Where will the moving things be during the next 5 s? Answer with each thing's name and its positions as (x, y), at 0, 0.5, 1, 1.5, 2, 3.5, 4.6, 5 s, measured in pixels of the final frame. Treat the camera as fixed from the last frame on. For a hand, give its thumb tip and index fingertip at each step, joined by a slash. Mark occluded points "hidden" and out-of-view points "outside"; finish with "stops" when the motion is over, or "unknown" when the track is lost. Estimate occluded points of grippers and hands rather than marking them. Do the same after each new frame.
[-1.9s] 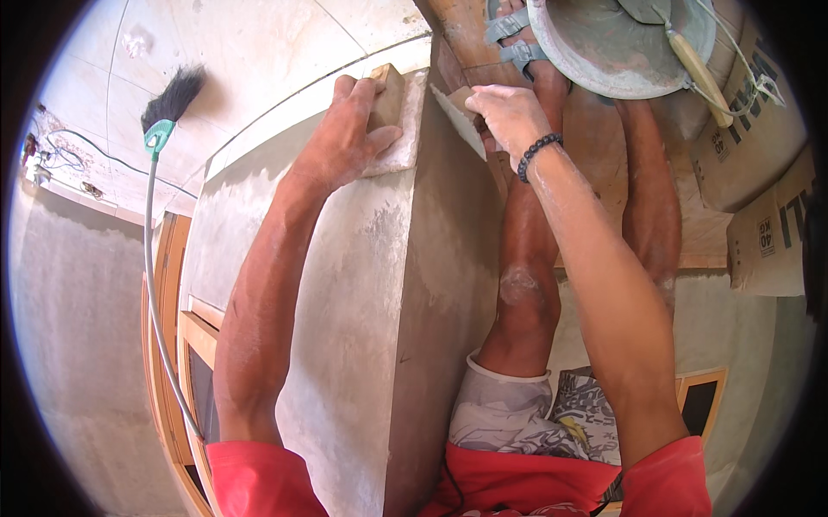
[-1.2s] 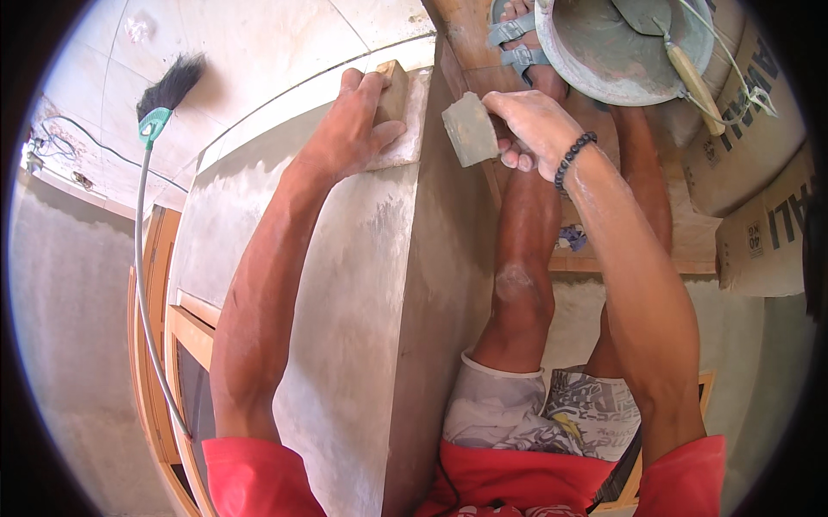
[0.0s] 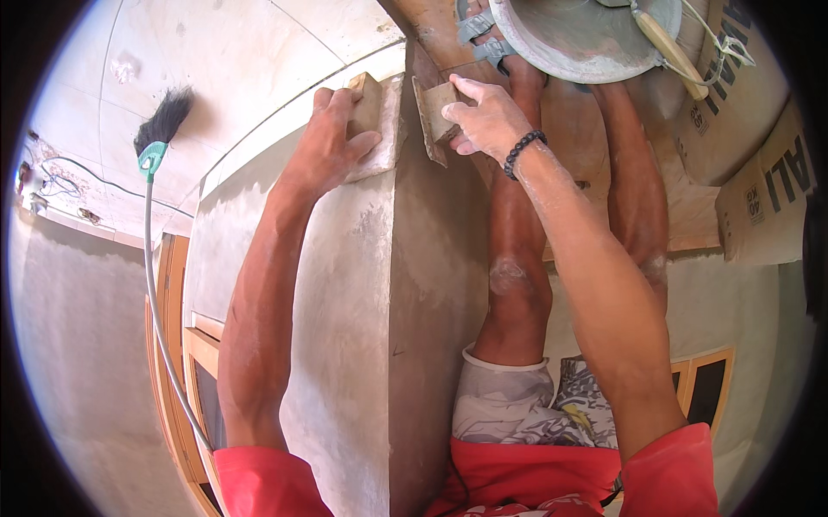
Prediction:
small wooden plastering float with thin grey blade: (435, 116) (445, 195) (407, 159) (458, 114) (436, 87) (467, 105) (390, 147) (448, 122)
right hand: (450, 111)/(452, 87) (468, 190)/(472, 145) (426, 146)/(435, 125) (473, 93)/(468, 92) (444, 67)/(445, 80) (476, 81)/(475, 93) (418, 117)/(427, 135) (462, 99)/(460, 114)

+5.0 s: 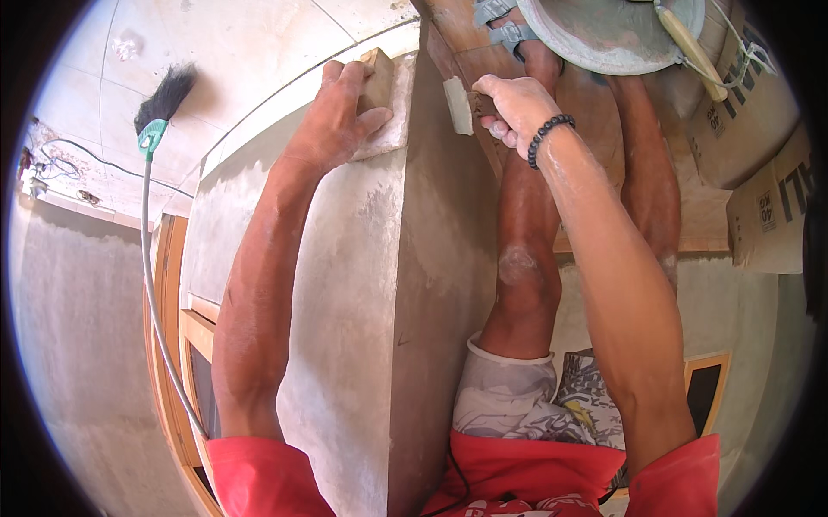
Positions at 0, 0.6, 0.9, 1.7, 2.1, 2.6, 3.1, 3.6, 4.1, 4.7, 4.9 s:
small wooden plastering float with thin grey blade: (462, 105) (467, 149) (465, 101) (450, 93) (438, 194) (452, 85) (465, 110) (427, 100) (476, 86) (397, 120) (477, 77)
right hand: (478, 81)/(475, 97) (490, 115)/(480, 143) (488, 83)/(482, 96) (463, 74)/(460, 84) (462, 174)/(465, 155) (472, 60)/(468, 76) (482, 97)/(483, 84) (445, 86)/(450, 76) (497, 67)/(488, 75) (428, 80)/(441, 89) (488, 52)/(487, 51)

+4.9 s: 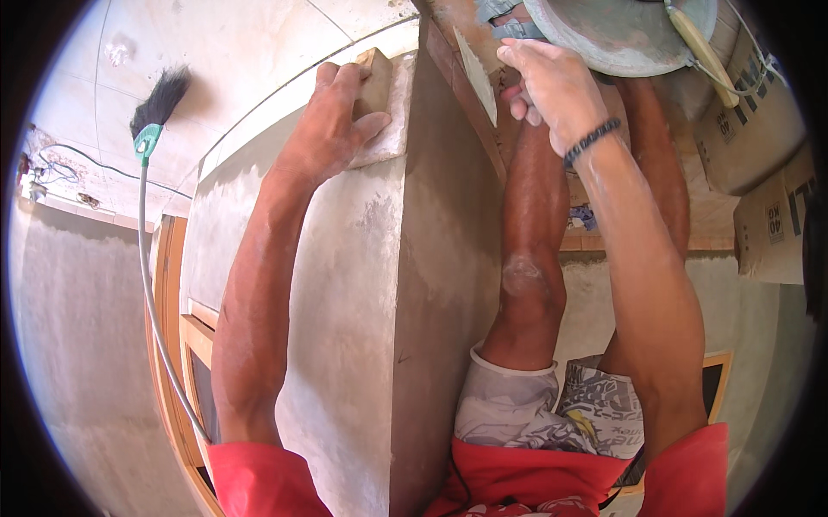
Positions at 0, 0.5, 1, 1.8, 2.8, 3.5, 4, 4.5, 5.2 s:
small wooden plastering float with thin grey blade: (480, 76) (439, 93) (499, 143) (436, 140) (452, 99) (459, 98) (440, 136) (504, 154) (443, 87)
right hand: (493, 50)/(490, 49) (455, 78)/(452, 67) (523, 120)/(509, 114) (462, 129)/(458, 112) (464, 84)/(460, 78) (479, 81)/(469, 67) (463, 123)/(453, 107) (527, 131)/(504, 125) (458, 63)/(455, 74)

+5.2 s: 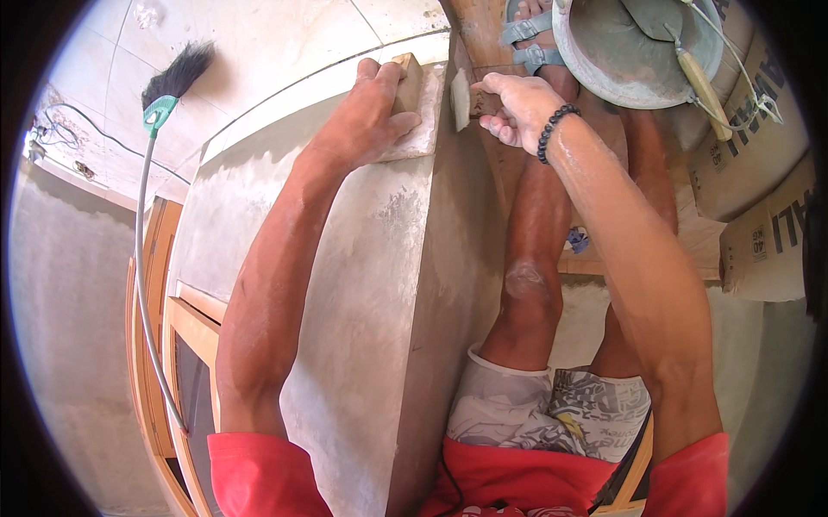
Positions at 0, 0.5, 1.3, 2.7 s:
small wooden plastering float with thin grey blade: (466, 100) (511, 88) (507, 112) (457, 129)
right hand: (483, 79)/(477, 88) (527, 66)/(521, 71) (531, 100)/(524, 90) (472, 104)/(469, 112)

